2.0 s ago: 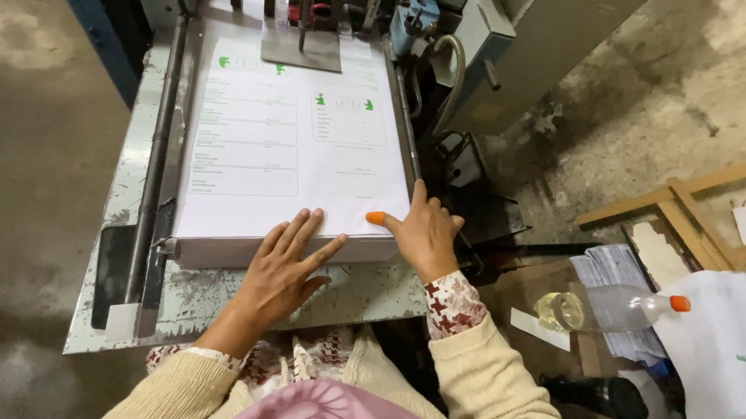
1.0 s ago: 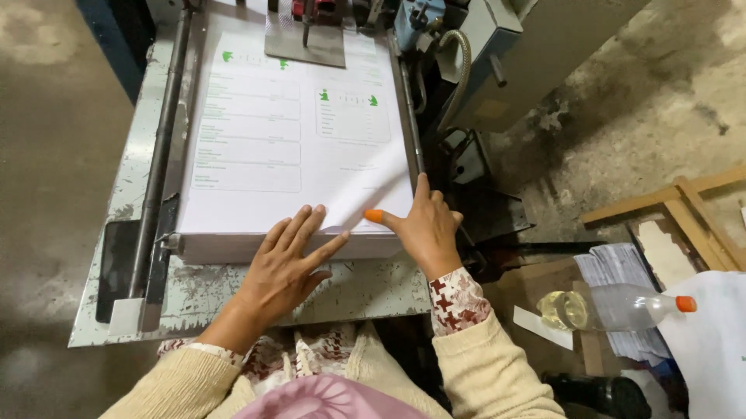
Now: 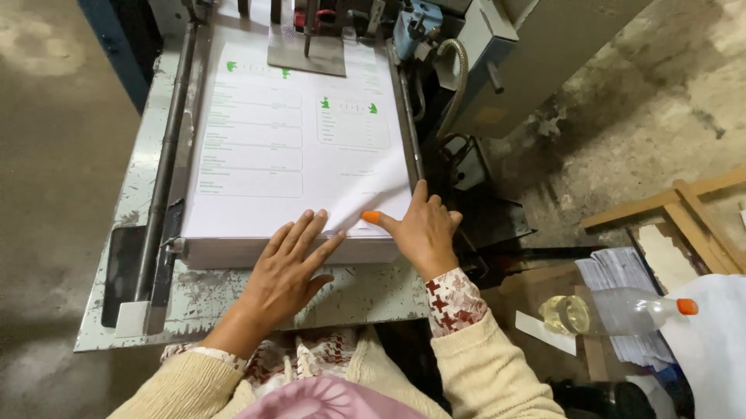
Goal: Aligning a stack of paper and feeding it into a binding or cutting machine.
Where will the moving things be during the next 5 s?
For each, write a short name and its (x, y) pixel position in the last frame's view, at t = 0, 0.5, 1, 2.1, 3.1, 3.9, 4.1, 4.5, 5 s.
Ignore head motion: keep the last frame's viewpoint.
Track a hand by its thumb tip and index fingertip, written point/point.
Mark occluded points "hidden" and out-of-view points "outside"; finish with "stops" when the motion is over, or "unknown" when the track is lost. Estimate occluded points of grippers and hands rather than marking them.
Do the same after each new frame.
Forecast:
right hand: (363, 211)/(424, 183) (374, 217)/(423, 180) (377, 222)/(422, 181) (376, 225)/(425, 184) (371, 217)/(423, 181) (373, 220)/(422, 180) (381, 220)/(423, 183) (378, 226)/(422, 183) (368, 214)/(423, 184)

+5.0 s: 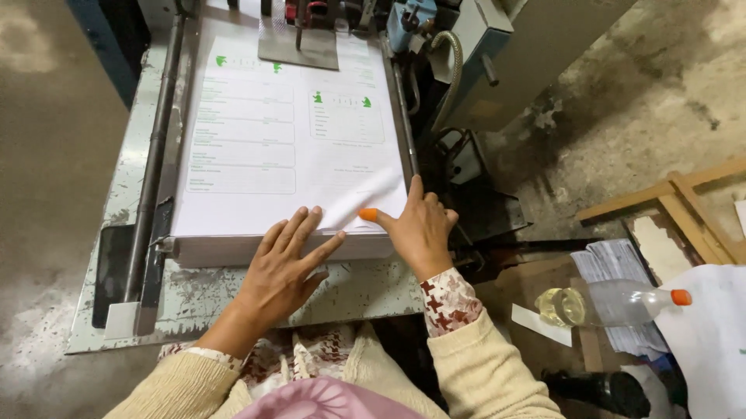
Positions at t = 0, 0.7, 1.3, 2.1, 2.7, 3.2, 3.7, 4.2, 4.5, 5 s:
left hand: (324, 273)/(344, 233) (319, 266)/(338, 230) (318, 266)/(340, 231) (319, 268)/(342, 229) (324, 274)/(346, 234) (323, 274)/(342, 233) (318, 263)/(336, 226) (317, 264)/(335, 229) (311, 262)/(334, 228) (312, 261)/(332, 230)
right hand: (362, 209)/(418, 178) (374, 217)/(419, 177) (373, 215)/(417, 176) (376, 215)/(417, 179) (370, 206)/(421, 181) (357, 209)/(417, 171) (363, 221)/(415, 168) (356, 212)/(412, 168) (362, 219)/(411, 168) (356, 212)/(410, 168)

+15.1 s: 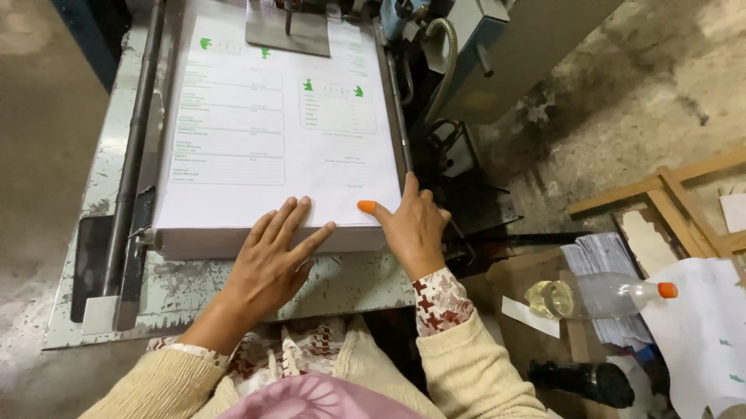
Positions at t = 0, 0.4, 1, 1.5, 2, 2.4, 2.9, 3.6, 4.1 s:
white paper sheets with green print: (283, 118) (278, 117) (275, 118) (268, 121) stops
left hand: (309, 262)/(333, 224) (306, 252)/(328, 216) (301, 251)/(323, 214) (280, 240)/(320, 204) (279, 235)/(319, 202) (281, 246)/(327, 211) (289, 243)/(326, 211) (280, 245)/(320, 209) (287, 248)/(317, 210)
right hand: (362, 202)/(410, 176) (367, 214)/(421, 177) (361, 202)/(409, 169) (379, 206)/(394, 176) (372, 193)/(410, 151) (354, 199)/(395, 134) (345, 199)/(396, 129) (349, 204)/(391, 123) (338, 205)/(365, 111)

